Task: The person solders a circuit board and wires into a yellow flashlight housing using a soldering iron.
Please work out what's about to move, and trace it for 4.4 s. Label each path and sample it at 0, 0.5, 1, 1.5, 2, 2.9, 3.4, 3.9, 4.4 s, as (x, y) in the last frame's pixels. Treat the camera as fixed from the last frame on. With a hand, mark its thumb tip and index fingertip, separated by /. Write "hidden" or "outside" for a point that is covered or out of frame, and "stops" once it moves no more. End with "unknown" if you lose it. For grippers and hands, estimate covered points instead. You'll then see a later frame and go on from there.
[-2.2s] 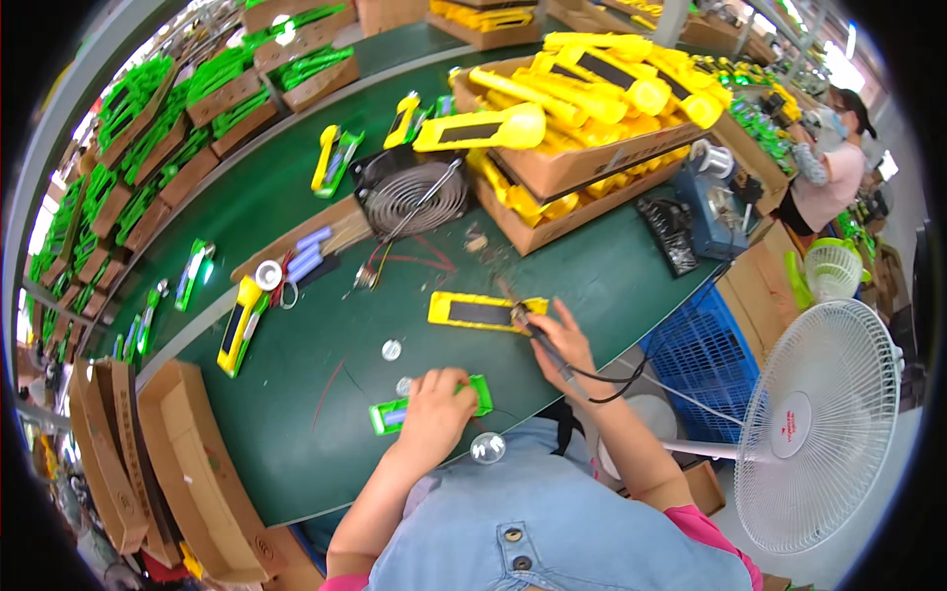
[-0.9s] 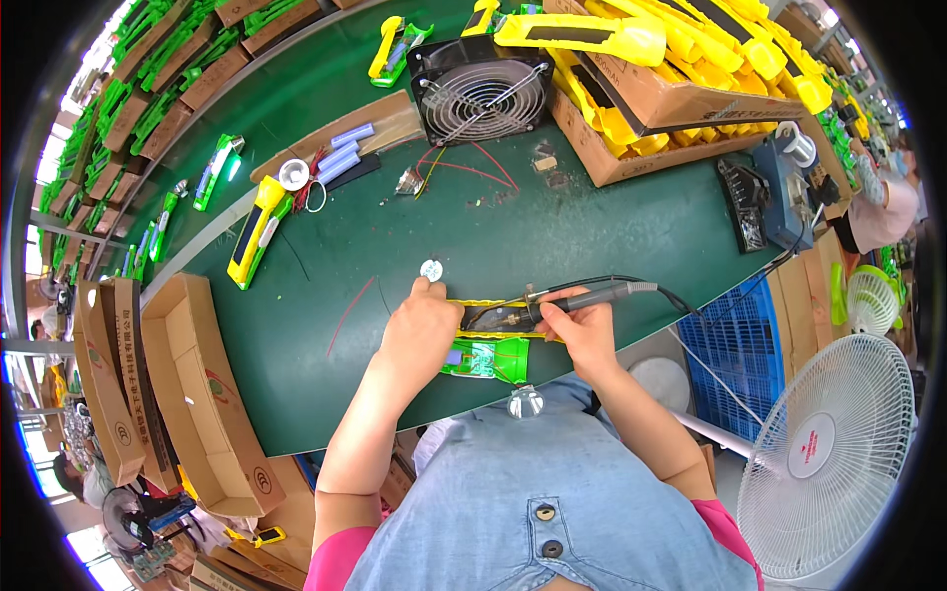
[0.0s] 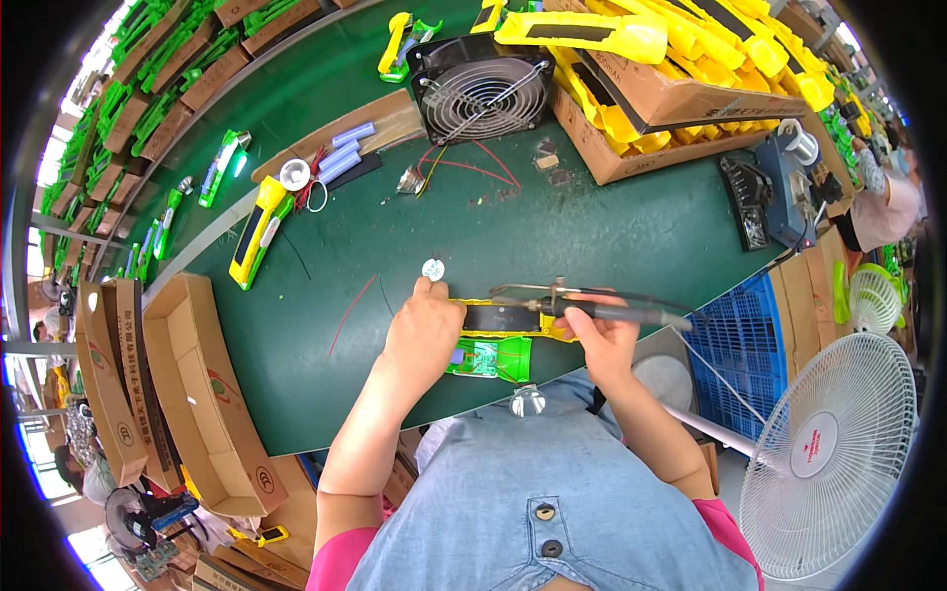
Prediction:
soldering iron: (580, 307) (591, 320) (593, 316) (567, 326) (603, 293) (613, 316) (541, 326) (555, 304) (598, 370)
yellow flashlight housing: (496, 318) (504, 317) (512, 317) (478, 317) (475, 317) (473, 316) (470, 316) (475, 298) (480, 292)
left hand: (445, 321)/(447, 318) (442, 325)/(447, 320) (478, 339)/(489, 327) (494, 331)/(502, 325) (486, 326)/(492, 322) (487, 322)/(489, 320) (488, 323)/(490, 321) (423, 338)/(427, 324) (473, 366)/(479, 352)
right hand: (572, 311)/(572, 296) (567, 345)/(582, 302) (568, 345)/(577, 300) (544, 342)/(554, 303) (580, 311)/(582, 294) (584, 327)/(589, 308) (521, 351)/(531, 302) (532, 312)/(536, 273) (572, 372)/(587, 355)

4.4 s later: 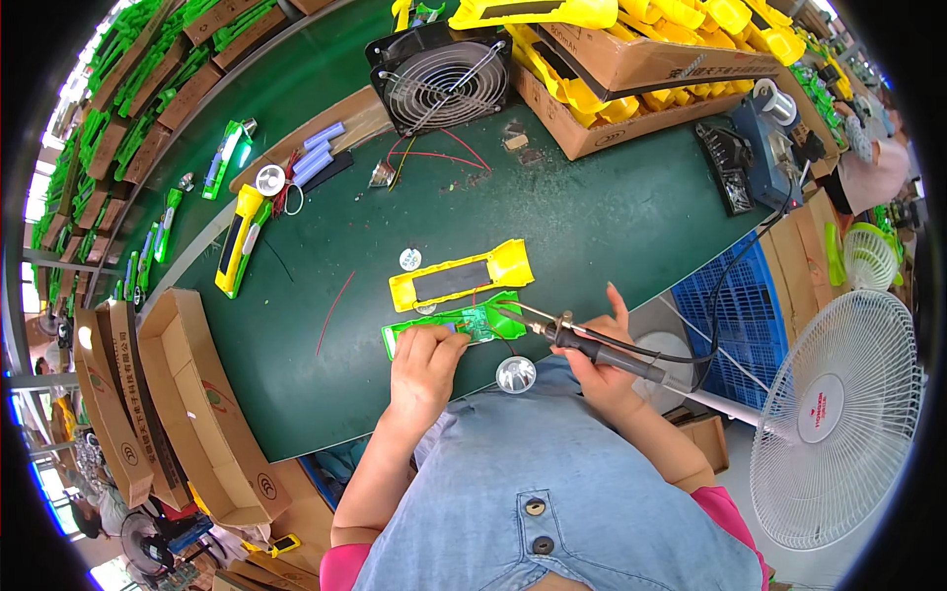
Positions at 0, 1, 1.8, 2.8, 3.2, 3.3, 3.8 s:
soldering iron: (586, 346) (589, 346) (599, 331) (653, 257) (647, 270) (648, 269) (634, 276)
yellow flashlight housing: (460, 278) (460, 278) (460, 278) (405, 284) (288, 39) (310, 49) (339, 46)
green flashlight half with circuit board: (454, 327) hidden (456, 331) (411, 311) (300, 29) (325, 37) (356, 49)
green flashlight half with circuit board: (222, 160) (222, 160) (222, 160) (222, 160) (222, 160) (222, 160) (250, 133)
right hand: (560, 350)/(573, 332) (557, 348)/(566, 333) (581, 335)/(592, 317) (645, 255)/(653, 240) (642, 265)/(650, 255) (643, 266)/(651, 258) (621, 271)/(631, 262)

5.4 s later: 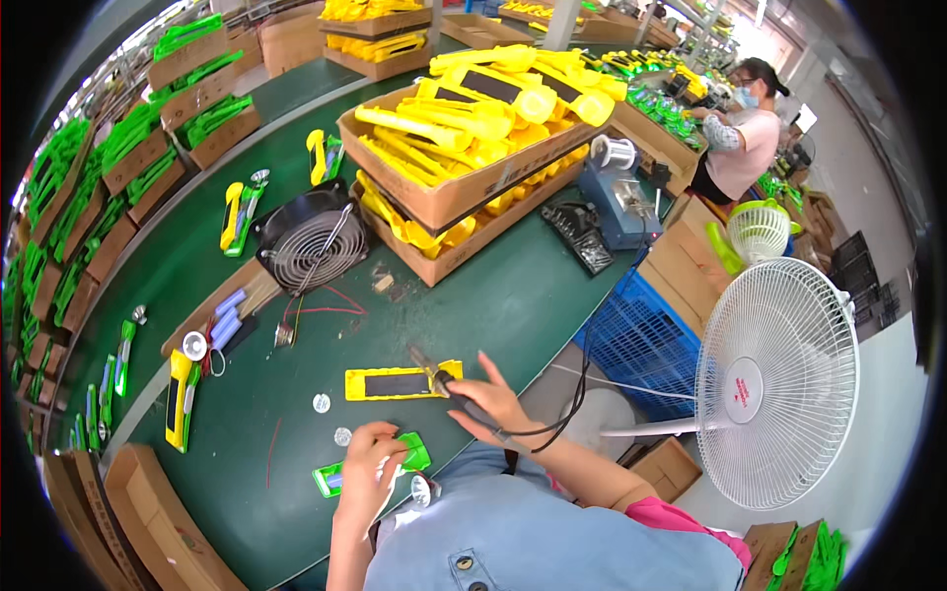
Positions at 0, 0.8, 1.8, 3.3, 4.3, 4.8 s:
soldering iron: (466, 402) (451, 412) (438, 402) (467, 409) (462, 423) (438, 407)
yellow flashlight housing: (402, 383) (394, 429) stops
left hand: (405, 454)/(406, 447) (346, 447)/(350, 445) (353, 443)/(356, 446) (362, 445)/(359, 438) (343, 446)/(346, 446) (348, 444)/(351, 444)
right hand: (455, 412)/(449, 387) (437, 418)/(436, 408) (420, 414)/(416, 405) (455, 436)/(450, 398) (445, 438)/(446, 415) (423, 415)/(420, 406)

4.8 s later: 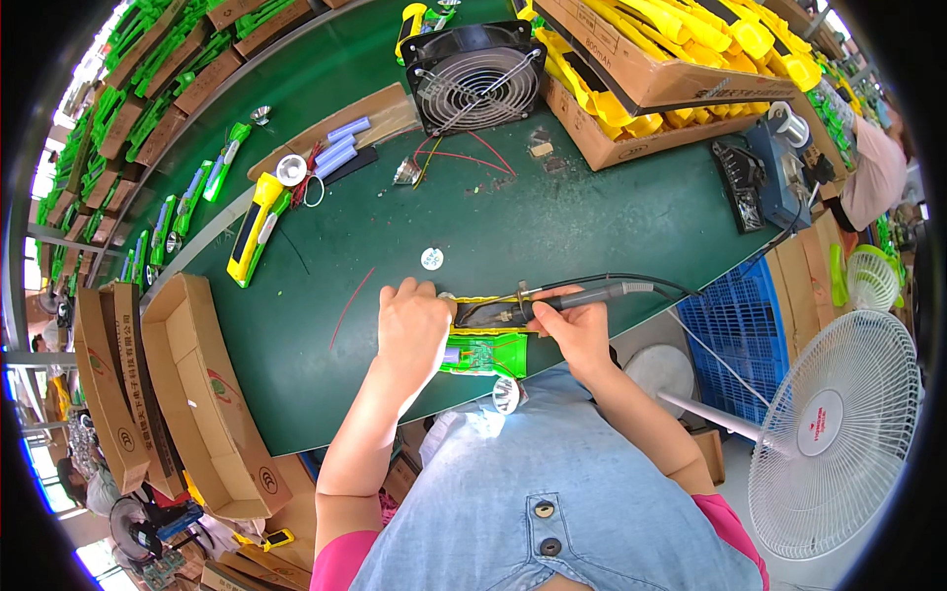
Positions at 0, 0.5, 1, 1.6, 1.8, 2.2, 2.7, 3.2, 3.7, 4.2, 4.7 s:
soldering iron: (556, 303) (554, 302) (586, 322) (591, 318) (585, 314) (584, 312) (566, 317) (598, 296) (592, 294) (604, 331) (540, 336)
yellow flashlight housing: (496, 315) (497, 315) (500, 314) (502, 314) (501, 315) (507, 314) (477, 313) stops
left hand: (440, 316)/(444, 317) (440, 318)/(445, 316) (438, 319)/(444, 317) (437, 317)/(444, 314) (437, 316)/(443, 313) (487, 336)/(485, 321) (495, 338)/(499, 328) (479, 325)/(485, 320) stops
right hand: (538, 306)/(536, 296) (532, 308)/(532, 298) (572, 325)/(578, 310) (562, 343)/(572, 301) (560, 343)/(570, 299) (562, 338)/(564, 303) (545, 338)/(556, 296) (579, 305)/(581, 289) (569, 304)/(569, 290) (580, 335)/(585, 315) (519, 387)/(533, 317)

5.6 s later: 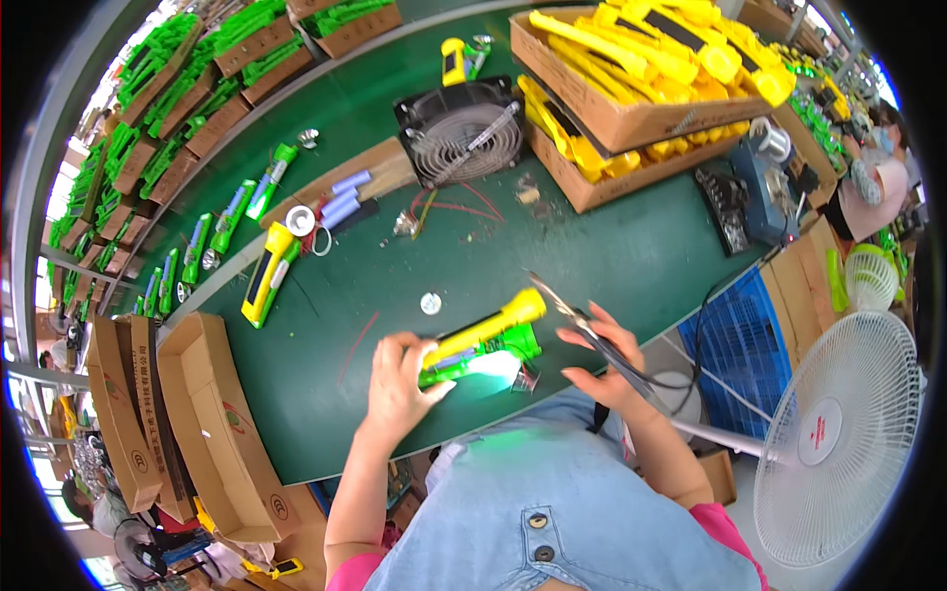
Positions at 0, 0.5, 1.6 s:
soldering iron: (592, 335) (630, 321) (650, 260)
yellow flashlight housing: (481, 329) (343, 146) (364, 110)
green flashlight half with circuit board: (479, 359) (365, 156) (375, 122)
green flashlight half with circuit board: (271, 180) (271, 180) (273, 130)
left hand: (447, 385)/(436, 342) (337, 216)/(308, 194) (267, 179)/(253, 140)
right hand: (564, 375)/(585, 327) (624, 321)/(630, 312) (637, 254)/(637, 239)

